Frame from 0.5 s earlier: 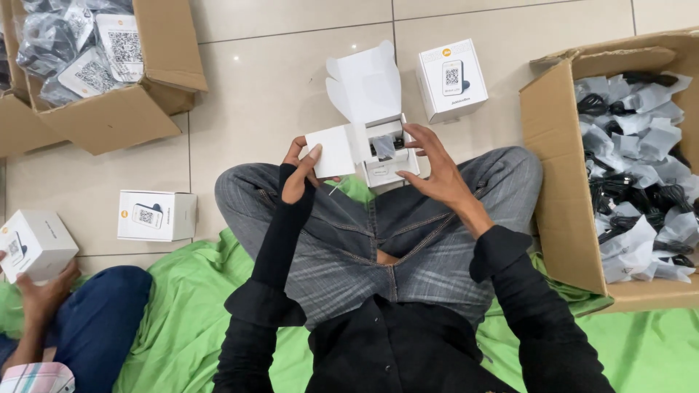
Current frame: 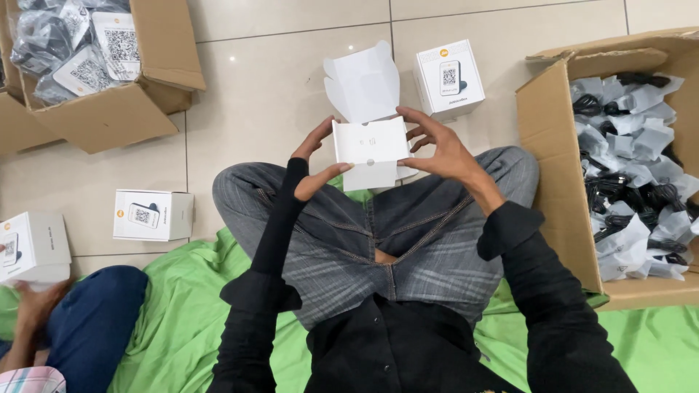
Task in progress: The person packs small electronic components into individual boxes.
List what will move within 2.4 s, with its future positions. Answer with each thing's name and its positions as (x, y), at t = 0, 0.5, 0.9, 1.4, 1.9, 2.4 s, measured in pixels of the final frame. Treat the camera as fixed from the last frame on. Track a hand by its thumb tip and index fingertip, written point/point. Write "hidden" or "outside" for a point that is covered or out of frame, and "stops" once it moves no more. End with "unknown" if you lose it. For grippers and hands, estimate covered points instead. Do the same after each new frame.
left hand: (345, 164)/(326, 115) (365, 162)/(350, 120) (360, 160)/(334, 129) (358, 147)/(351, 134) (369, 168)/(353, 129) (368, 169)/(353, 135)
right hand: (399, 166)/(397, 109) (409, 151)/(397, 108) (402, 153)/(404, 108) (396, 144)/(397, 118) (389, 167)/(398, 119) (392, 142)/(398, 120)

